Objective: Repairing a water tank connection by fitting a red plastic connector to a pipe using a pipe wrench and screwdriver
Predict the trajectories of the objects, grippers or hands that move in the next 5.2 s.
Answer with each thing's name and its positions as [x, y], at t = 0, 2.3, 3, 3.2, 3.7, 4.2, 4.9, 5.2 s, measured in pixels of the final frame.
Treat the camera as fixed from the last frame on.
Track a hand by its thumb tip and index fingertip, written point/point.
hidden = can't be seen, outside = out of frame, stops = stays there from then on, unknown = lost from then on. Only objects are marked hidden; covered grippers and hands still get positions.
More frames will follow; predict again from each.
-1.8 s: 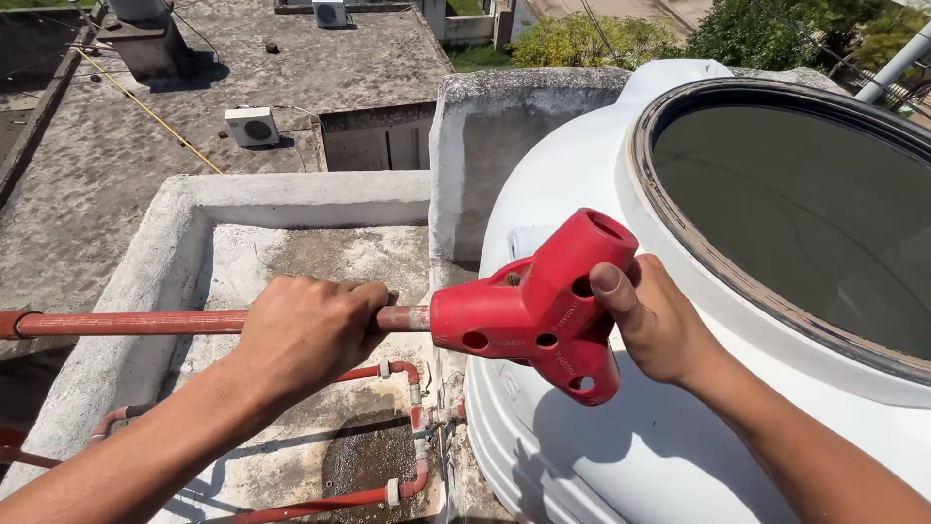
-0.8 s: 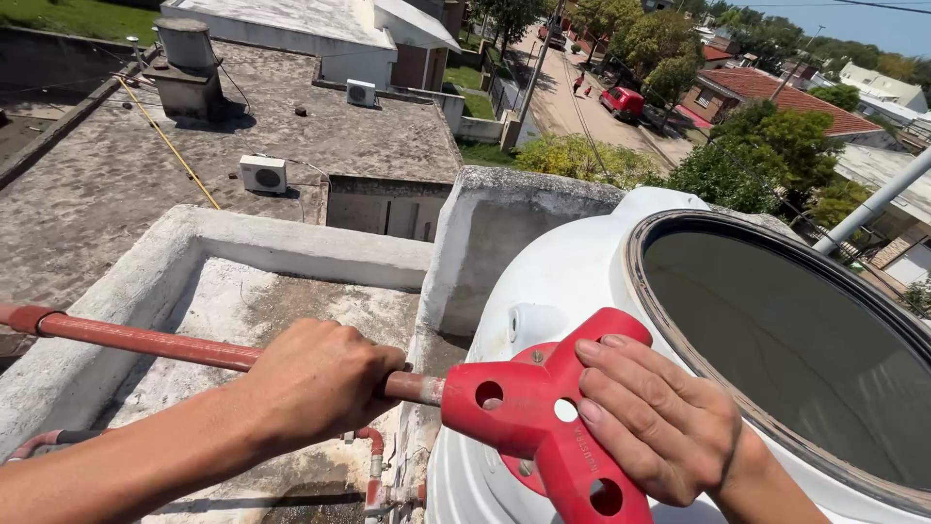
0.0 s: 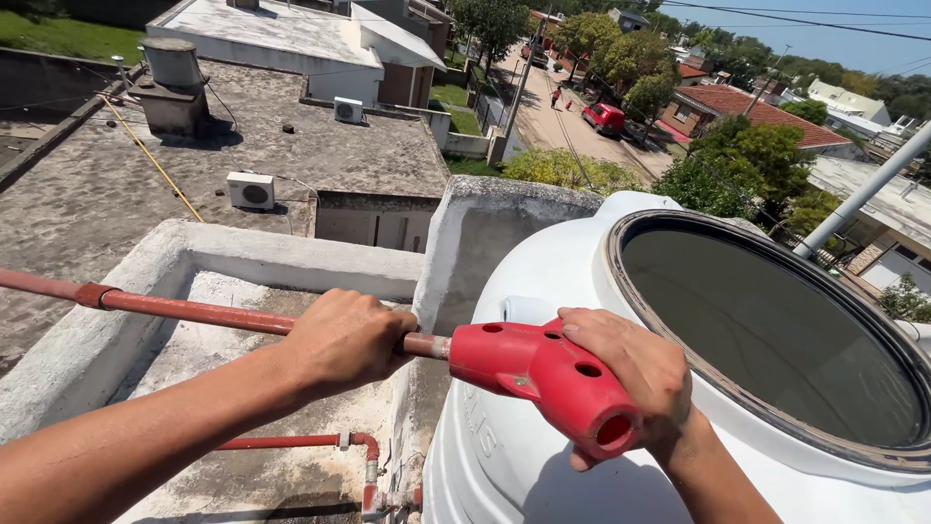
red three-armed plastic pipe threader: [545, 378] [552, 362] [562, 327] [550, 354] [541, 395] [490, 435] [504, 316] [539, 358]
long reddish-brown pipe: [211, 314] [173, 320] [191, 324] [209, 322] [167, 353] [85, 379] [169, 301] [175, 331]
left hand: [417, 340]/[386, 344] [407, 357]/[383, 354] [414, 333]/[409, 341] [419, 341]/[417, 343] [399, 380]/[379, 384] [340, 435]/[302, 432] [386, 304]/[373, 309] [402, 339]/[381, 348]
right hand: [572, 462]/[571, 328] [589, 393]/[570, 341] [615, 281]/[593, 340] [562, 271]/[553, 291] [677, 414]/[676, 340] [510, 454]/[496, 482] [510, 273]/[477, 286] [571, 319]/[523, 324]

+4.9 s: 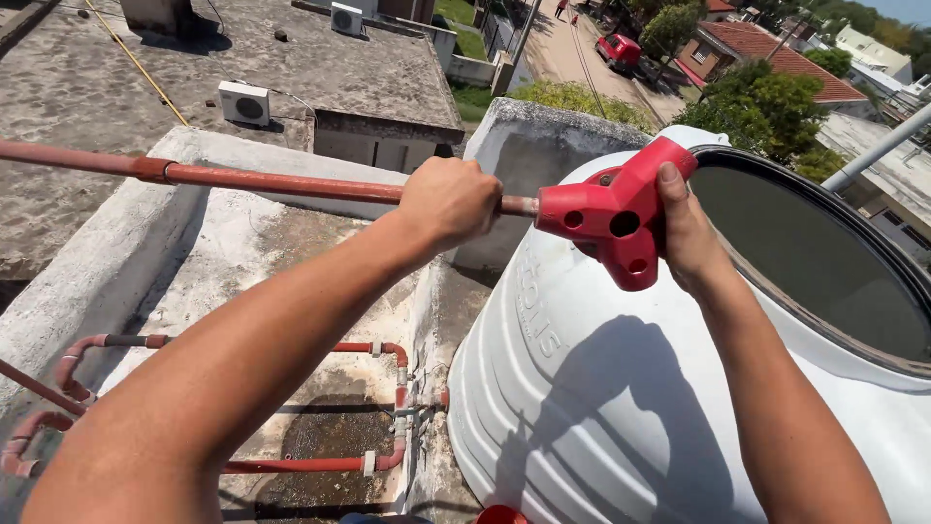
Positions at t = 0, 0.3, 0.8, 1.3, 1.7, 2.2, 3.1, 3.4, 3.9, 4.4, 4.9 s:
red three-armed plastic pipe threader: [618, 215] [645, 254] [623, 298] [629, 283] [651, 284] [644, 196] [622, 305] [633, 292] [662, 268] [646, 216] [636, 242]
long reddish-brown pipe: [298, 183] [309, 211] [290, 212] [353, 197] [346, 206] [296, 181] [310, 222] [321, 221] [350, 196] [327, 175] [318, 204]
left hand: [494, 202]/[476, 207] [513, 234]/[489, 241] [470, 277]/[445, 276] [497, 305]/[464, 282] [508, 262]/[484, 265] [513, 200]/[482, 213] [485, 277]/[456, 282] [494, 299]/[468, 294] [524, 257]/[491, 254] [526, 203]/[507, 200] [516, 237]/[494, 244]
right hand: [672, 164]/[602, 185] [720, 208]/[641, 222] [701, 323]/[677, 299] [718, 288]/[685, 296] [722, 263]/[695, 245] [707, 196]/[664, 234] [698, 317]/[696, 315] [706, 307]/[679, 301] [726, 245]/[712, 228] [715, 169]/[682, 224] [749, 262]/[780, 195]

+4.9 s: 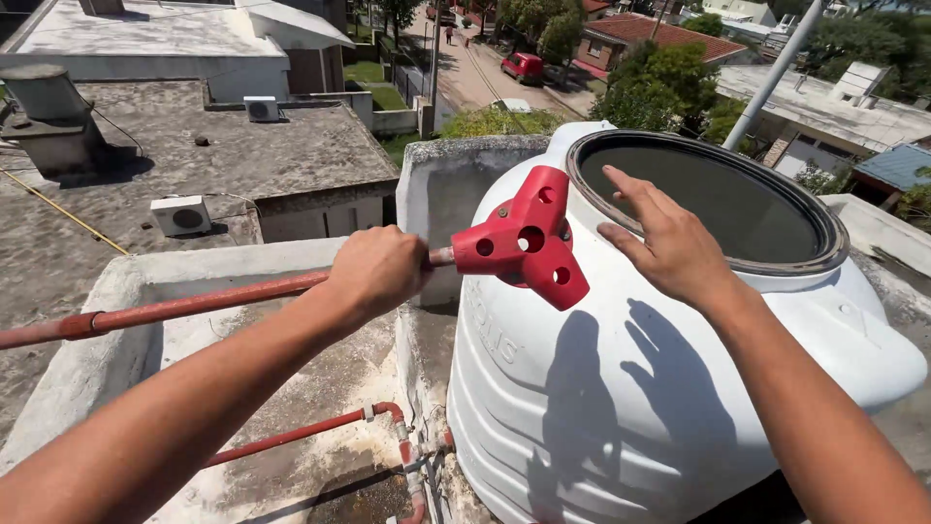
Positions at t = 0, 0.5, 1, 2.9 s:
red three-armed plastic pipe threader: [527, 242] [519, 310] [528, 258] [527, 246]
long reddish-brown pipe: [233, 297] [256, 299] [280, 263] [433, 255]
left hand: [420, 270]/[406, 282] [414, 312]/[396, 318] [430, 259]/[413, 270] [430, 274]/[414, 268]
right hand: [605, 232]/[608, 173] [595, 262]/[558, 269] [570, 211]/[556, 195] [622, 215]/[587, 236]

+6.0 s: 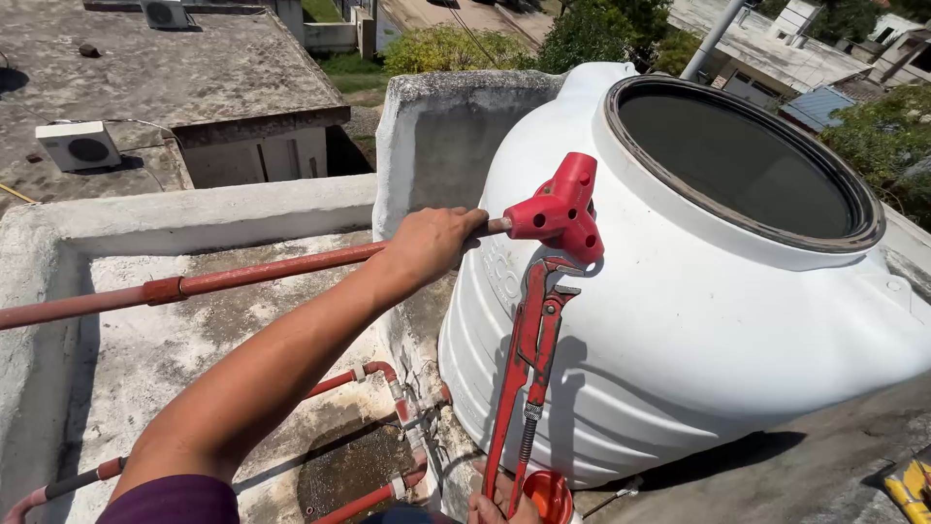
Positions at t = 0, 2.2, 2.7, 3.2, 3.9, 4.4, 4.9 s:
red pipe wrench: hidden [505, 318] [486, 331] [467, 344] [466, 309] [474, 322] [483, 329]
long reddish-brown pipe: [298, 265] [263, 283] [247, 284] [223, 288] [293, 304] stops
left hand: [475, 235]/[479, 227] [470, 221]/[438, 230] [462, 214]/[437, 223] [460, 242]/[431, 228] [457, 276]/[426, 235] [479, 240]/[454, 215] [501, 274]/[460, 225]

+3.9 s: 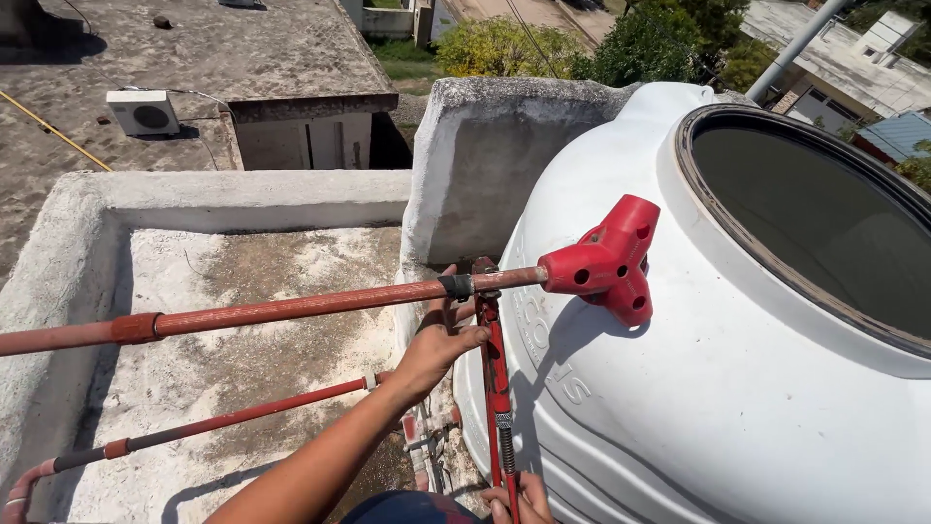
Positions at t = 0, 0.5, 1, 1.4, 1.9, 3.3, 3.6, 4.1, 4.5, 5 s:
red three-armed plastic pipe threader: [608, 263] [608, 263] [608, 263] [608, 263] [625, 290] [665, 278] [675, 277] [676, 284] [694, 322] [645, 339]
red pipe wrench: [495, 371] [506, 391] [512, 402] [503, 389] [497, 394] [524, 392] [523, 391] [520, 395] [547, 417] [544, 420]
left hand: [489, 333]/[460, 273] [521, 297]/[495, 259] [543, 344]/[501, 270] [535, 407]/[492, 376] [524, 427]/[504, 412] [556, 426]/[501, 401] [556, 424]/[500, 403] [554, 433]/[511, 410] [564, 463]/[542, 457] [550, 466]/[522, 450]
right hand: [498, 499]/[483, 500] [495, 500]/[512, 468] [499, 504]/[499, 489] [489, 498]/[501, 463] [670, 241]/[657, 228] [718, 246]/[709, 228] [739, 255]/[723, 228] [818, 283]/[732, 244] [649, 273]/[676, 325] [596, 306]/[604, 326]

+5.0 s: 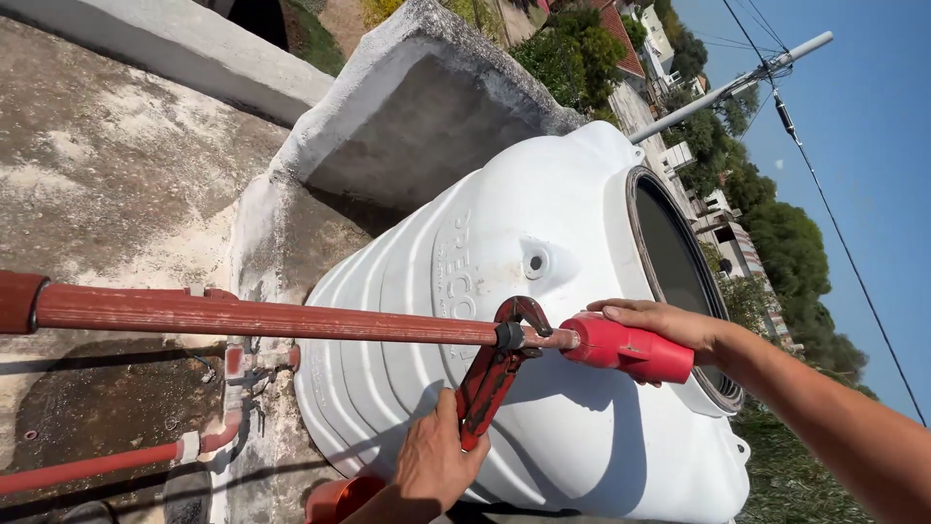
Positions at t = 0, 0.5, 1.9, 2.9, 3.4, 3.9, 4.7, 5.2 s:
red three-armed plastic pipe threader: [626, 346] [616, 326] [685, 314] [640, 346] [624, 329] [631, 290] [650, 291] [633, 322]
red pipe wrench: [487, 390] [479, 378] [502, 377] [493, 388] [479, 378] [482, 345] [477, 348] [483, 373]
left hand: [484, 432]/[458, 413] [490, 414]/[461, 417] [530, 414]/[490, 387] [499, 429]/[470, 419] [495, 421]/[463, 417] [508, 403]/[478, 405] [510, 402]/[466, 382] [496, 415]/[464, 405]
right hand: [606, 310]/[580, 323] [623, 303]/[606, 268] [765, 346]/[732, 286] [598, 303]/[593, 323] [619, 279]/[614, 256] [677, 259]/[691, 241] [736, 247]/[683, 228] [600, 274]/[602, 323]

